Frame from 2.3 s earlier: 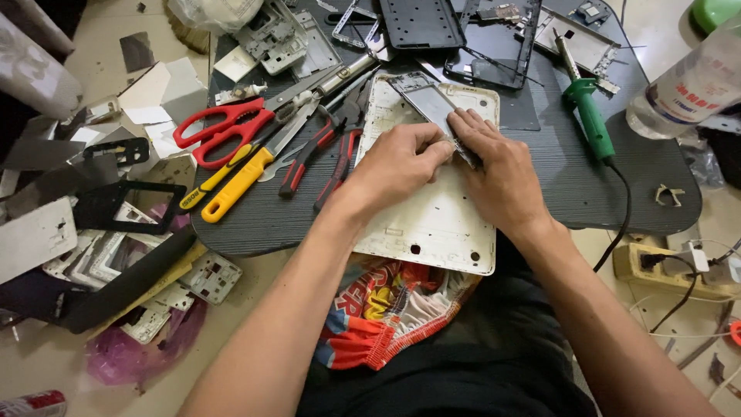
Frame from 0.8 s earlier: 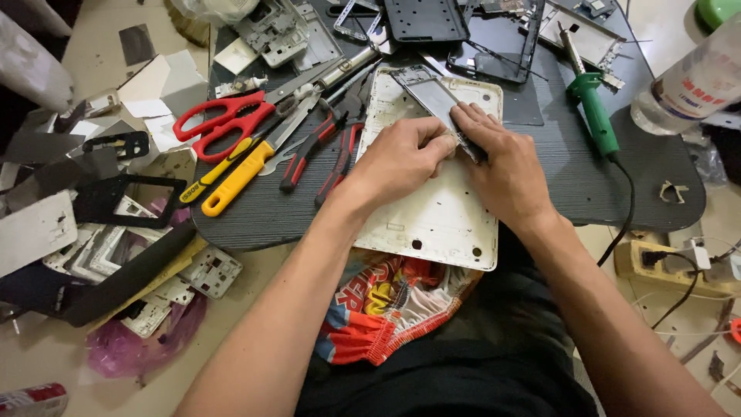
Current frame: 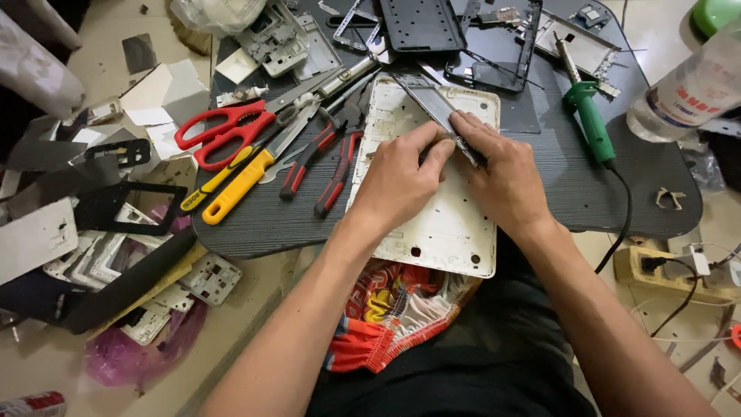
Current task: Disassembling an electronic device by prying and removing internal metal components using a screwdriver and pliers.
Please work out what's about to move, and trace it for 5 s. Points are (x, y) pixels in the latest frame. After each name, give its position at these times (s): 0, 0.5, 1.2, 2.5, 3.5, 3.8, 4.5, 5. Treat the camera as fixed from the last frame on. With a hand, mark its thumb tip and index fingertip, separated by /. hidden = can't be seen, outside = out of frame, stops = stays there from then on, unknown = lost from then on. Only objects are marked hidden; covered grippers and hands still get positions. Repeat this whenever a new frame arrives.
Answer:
silver metal phone frame plate: (438, 112) (436, 116) (438, 114) (457, 110) (436, 129) (426, 120) (431, 132) (448, 134)
small metal piece: hidden hidden hidden (420, 112) (394, 107) (381, 105) (388, 101) (394, 98)
left hand: (446, 143)/(453, 158) (448, 146)/(451, 163) (448, 146)/(454, 160) (420, 117)/(431, 129) (393, 107)/(405, 127) (390, 106)/(396, 121) (397, 110)/(406, 133) (398, 105)/(404, 112)
right hand: (460, 150)/(449, 113) (458, 150)/(448, 113) (458, 151)/(449, 113) (476, 134)/(466, 121) (464, 151)/(444, 131) (457, 158)/(433, 116) (424, 181)/(425, 120) (452, 145)/(455, 131)

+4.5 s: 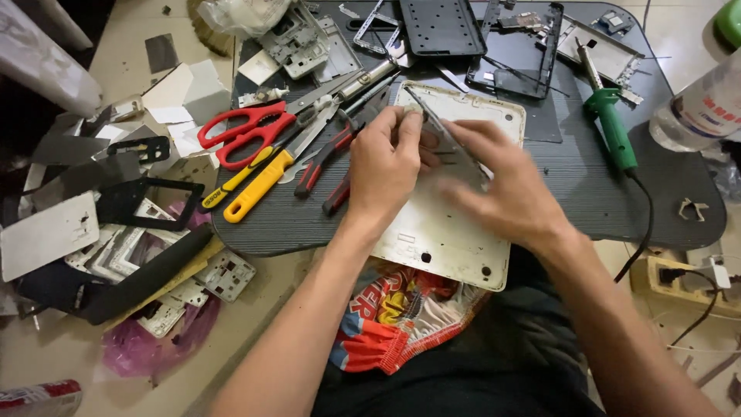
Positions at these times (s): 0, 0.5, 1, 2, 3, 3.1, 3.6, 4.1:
silver metal phone frame plate: (448, 137) (465, 139) (461, 142) (479, 144) (464, 161) stops
left hand: (415, 114)/(424, 138) (417, 110)/(422, 117) (414, 111)/(418, 112) (415, 109)/(420, 125) (434, 137)/(419, 139) (434, 136)/(420, 140) (437, 132)/(423, 135) (435, 131)/(430, 143)
right hand: (440, 186)/(442, 125) (468, 150)/(471, 136) (462, 151)/(462, 143) (517, 127)/(541, 121) (438, 177)/(468, 130) (439, 178)/(468, 129) (448, 173)/(469, 134) (430, 184)/(471, 132)

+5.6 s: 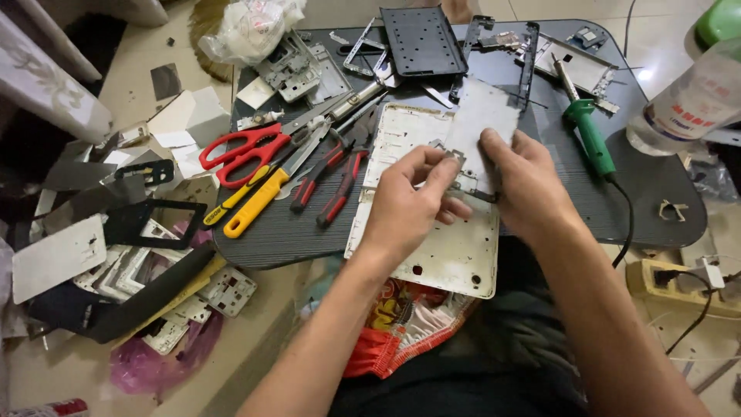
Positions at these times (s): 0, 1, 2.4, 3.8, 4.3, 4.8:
silver metal phone frame plate: (479, 139) (447, 146) (446, 147) (446, 150) (443, 151) (440, 157)
small metal piece: (452, 155) (418, 164) (423, 169) (424, 172) stops
left hand: (458, 159)/(462, 166) (416, 168)/(424, 177) (424, 173)/(422, 178) (424, 180)/(422, 186) (423, 178)/(421, 187) (424, 182)/(424, 197)
right hand: (477, 123)/(472, 132) (459, 132)/(455, 118) (462, 135)/(453, 124) (458, 134)/(453, 122) stops

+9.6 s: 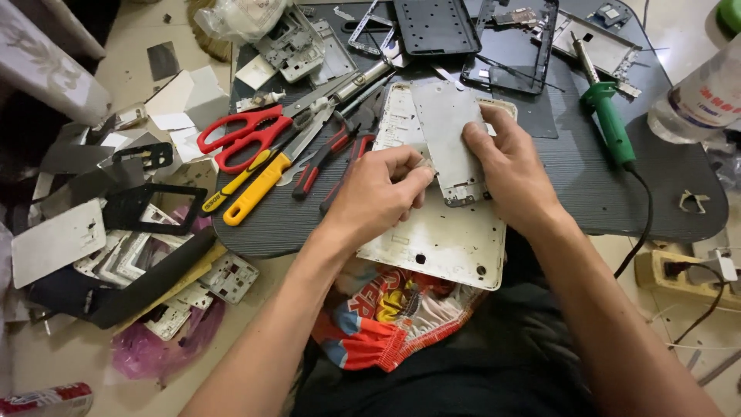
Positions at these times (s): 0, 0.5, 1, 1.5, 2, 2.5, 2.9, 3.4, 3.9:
small metal piece: (428, 166) (426, 172) (424, 163) (421, 161) (421, 160) (411, 146) (418, 150) stops
left hand: (427, 173)/(429, 188) (428, 181)/(422, 196) (430, 174)/(429, 185) (426, 171)/(423, 182) (427, 171)/(427, 182) (410, 156)/(423, 164) (417, 159)/(429, 157) (418, 159)/(427, 158) (417, 156)/(423, 152)
right hand: (468, 124)/(463, 107) (466, 128)/(463, 110) (471, 122)/(463, 108) (468, 121)/(463, 106) (469, 123)/(463, 107) (480, 117)/(467, 114) (473, 124)/(465, 106) (474, 131)/(471, 102) (473, 126)/(475, 126)

